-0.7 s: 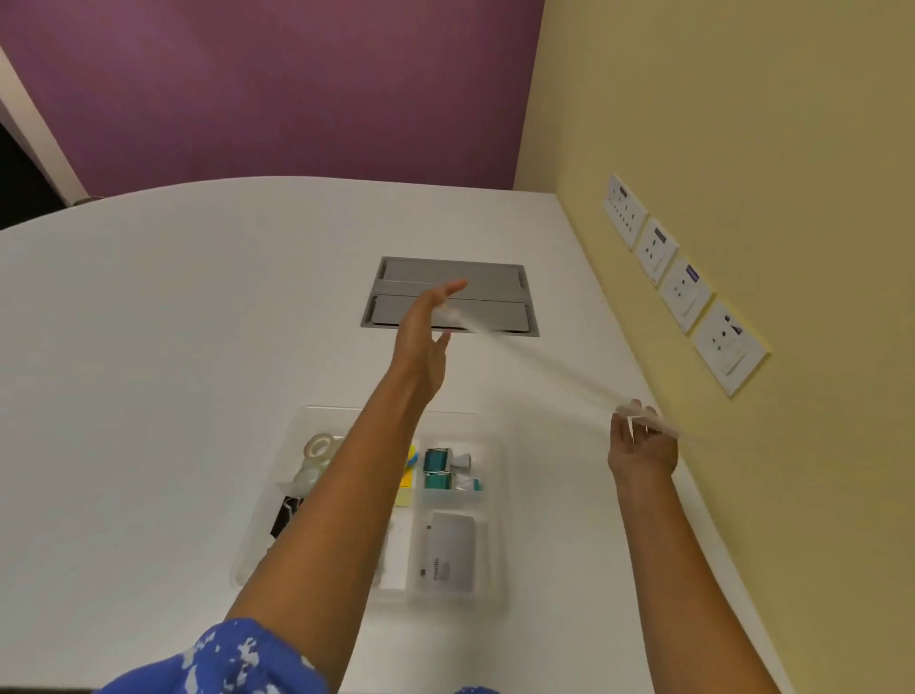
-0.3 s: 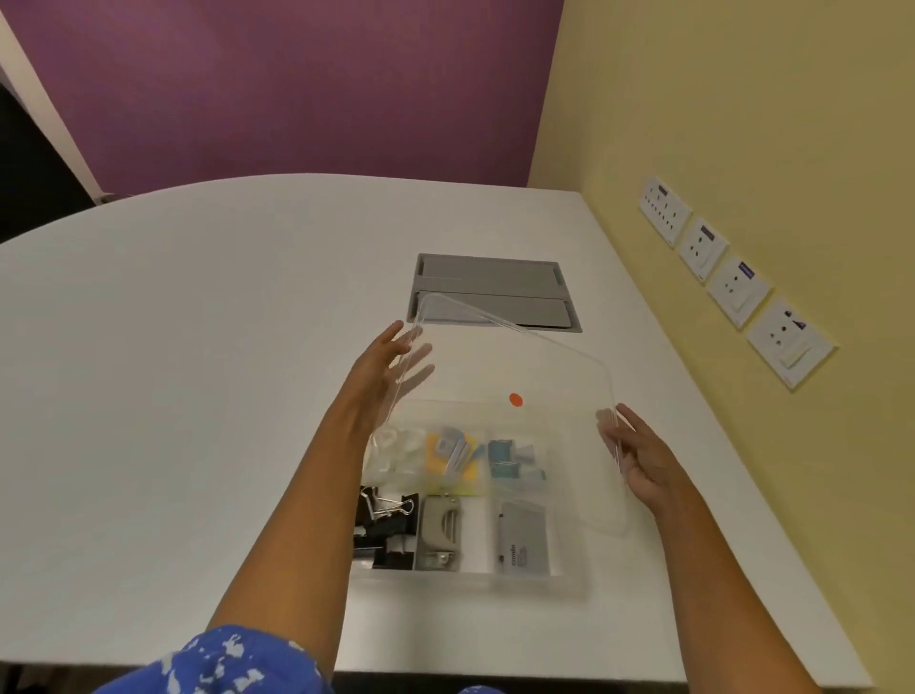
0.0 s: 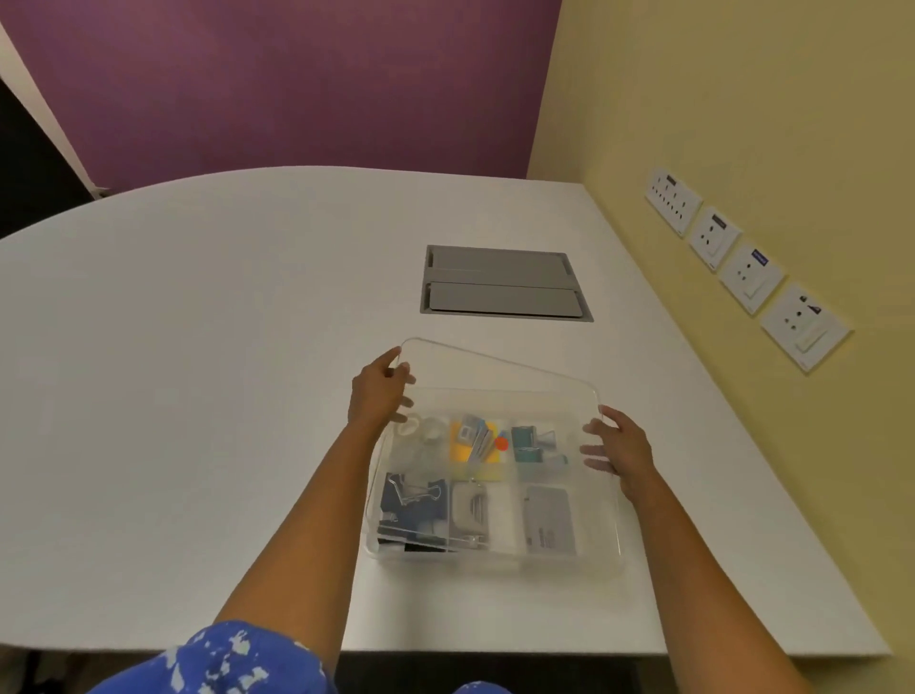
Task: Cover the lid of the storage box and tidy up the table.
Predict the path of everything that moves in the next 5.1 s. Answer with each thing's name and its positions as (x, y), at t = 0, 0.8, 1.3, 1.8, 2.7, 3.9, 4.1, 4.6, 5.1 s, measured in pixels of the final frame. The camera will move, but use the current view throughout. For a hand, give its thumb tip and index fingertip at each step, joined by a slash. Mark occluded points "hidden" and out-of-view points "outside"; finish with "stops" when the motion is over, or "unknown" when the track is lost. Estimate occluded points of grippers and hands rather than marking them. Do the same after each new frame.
clear plastic lid with orange dot: (496, 452) (484, 475) (485, 473) (485, 477) (483, 474) stops
left hand: (405, 366)/(394, 348) (391, 416)/(377, 397) (388, 394)/(386, 394) (387, 387)/(395, 400) (387, 396)/(384, 394) (387, 474)/(374, 456) (389, 474)/(374, 455) (381, 479)/(367, 462) (371, 485)/(382, 501)
right hand: (593, 423)/(600, 410) (578, 427)/(587, 414) (573, 401)/(571, 405) (563, 399)/(567, 413) (569, 399)/(570, 400) (583, 474)/(593, 449) (584, 475)/(594, 450) (599, 486)/(607, 471) (601, 517)/(591, 511)

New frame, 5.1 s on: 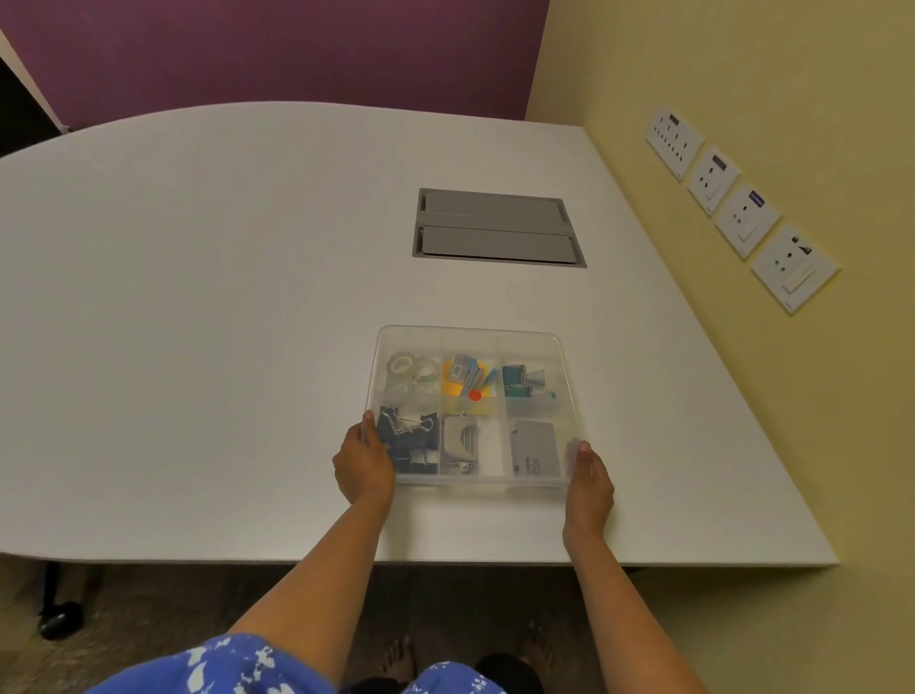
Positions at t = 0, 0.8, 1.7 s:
left hand: (365, 416)/(375, 432) (419, 385)/(408, 357) (455, 344)/(441, 318)
right hand: (584, 446)/(575, 442) (528, 395)/(540, 368) (478, 343)/(487, 324)

